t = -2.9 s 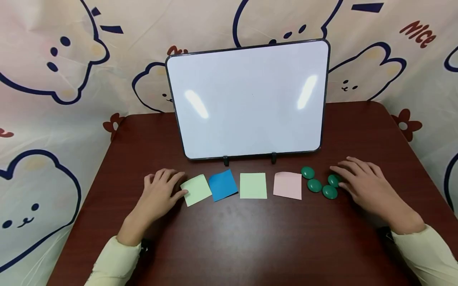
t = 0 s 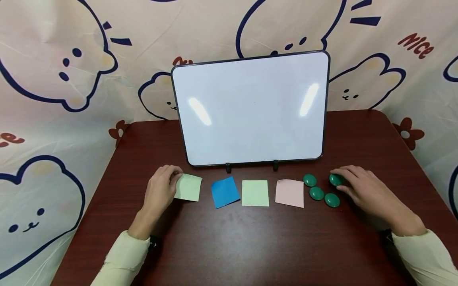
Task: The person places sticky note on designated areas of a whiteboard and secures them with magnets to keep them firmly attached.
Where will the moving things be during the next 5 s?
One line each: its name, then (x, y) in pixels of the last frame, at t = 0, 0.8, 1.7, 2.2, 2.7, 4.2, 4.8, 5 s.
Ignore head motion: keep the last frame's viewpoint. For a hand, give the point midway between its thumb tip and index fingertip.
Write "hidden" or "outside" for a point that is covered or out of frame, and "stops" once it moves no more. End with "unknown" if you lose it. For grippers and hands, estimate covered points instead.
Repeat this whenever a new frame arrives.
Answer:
light green sticky note: (188, 188) (193, 175) (199, 168) (201, 162) (204, 156) (208, 153) stops
round green magnet: (336, 180) (332, 177) (327, 177) (327, 177) (327, 177) (310, 180) (297, 177) (293, 178)
left hand: (176, 174) (179, 164) (187, 160) (188, 154) (189, 147) (192, 143) stops
right hand: (330, 181) (326, 179) (321, 179) (321, 180) (321, 180) (305, 181) (292, 180) (288, 180)

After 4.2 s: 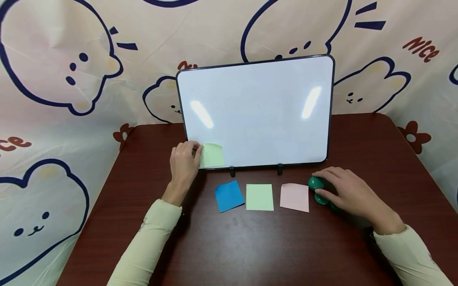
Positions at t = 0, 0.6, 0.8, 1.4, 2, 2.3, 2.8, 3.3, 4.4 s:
round green magnet: (316, 184) (302, 181) (298, 181) (288, 182) (278, 183) (269, 183) (261, 180) (253, 179) (227, 180)
right hand: (310, 184) (297, 183) (292, 184) (282, 184) (272, 185) (263, 184) (255, 182) (246, 181) (221, 181)

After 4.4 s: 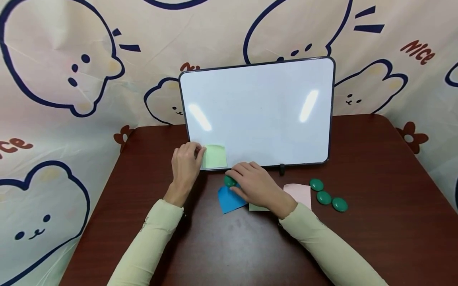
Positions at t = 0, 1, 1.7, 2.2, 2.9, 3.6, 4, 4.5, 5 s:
round green magnet: (230, 180) (216, 167) (214, 158) (213, 151) (211, 148) stops
left hand: (198, 149) (198, 149) (198, 148) (198, 148) (198, 149) (198, 149) (198, 149) (201, 154) (220, 169)
right hand: (224, 182) (210, 168) (208, 159) (207, 153) (206, 149) (208, 148) (215, 153) (230, 162) (243, 169)

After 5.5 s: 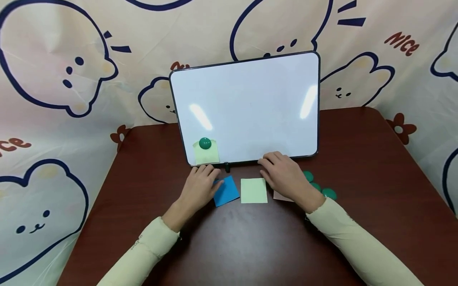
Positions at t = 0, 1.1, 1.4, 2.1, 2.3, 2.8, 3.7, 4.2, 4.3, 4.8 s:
blue sticky note: (226, 191) (223, 190) (221, 190) (216, 195) (215, 194) (217, 180) (215, 172) (221, 170) (221, 169) (222, 164)
left hand: (216, 178) (209, 185) (207, 184) (205, 185) (203, 184) (203, 171) (202, 166) (207, 163) stops
right hand: (256, 168) (298, 174) (299, 173) (301, 175) (301, 175) (301, 169) (297, 173) stops

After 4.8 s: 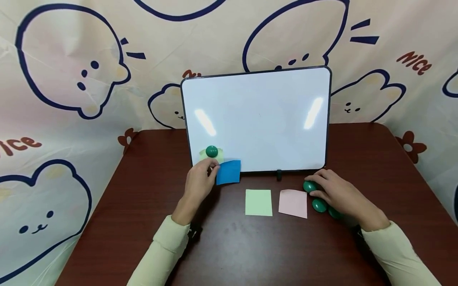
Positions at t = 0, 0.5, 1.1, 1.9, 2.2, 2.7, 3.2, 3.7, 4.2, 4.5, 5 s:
blue sticky note: (228, 172) (235, 174) (242, 172) (239, 160) stops
round green magnet: (310, 186) (311, 186) (311, 187) (311, 187) (310, 187) (310, 186) (309, 184) (303, 185) (294, 185) (289, 186) (276, 187)
left hand: (215, 167) (223, 169) (228, 166) (225, 153) stops
right hand: (304, 188) (306, 188) (305, 188) (305, 188) (304, 187) (303, 187) (302, 185) (297, 186) (289, 187) (283, 187) (270, 188)

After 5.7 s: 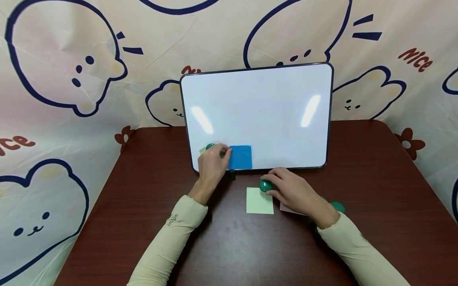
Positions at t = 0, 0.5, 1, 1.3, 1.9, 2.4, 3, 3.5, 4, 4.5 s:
round green magnet: (266, 185) (256, 187) (250, 186) (250, 180) (249, 169) (246, 161) (242, 150) stops
right hand: (260, 186) (250, 188) (243, 187) (243, 181) (243, 169) (240, 162) (236, 152) stops

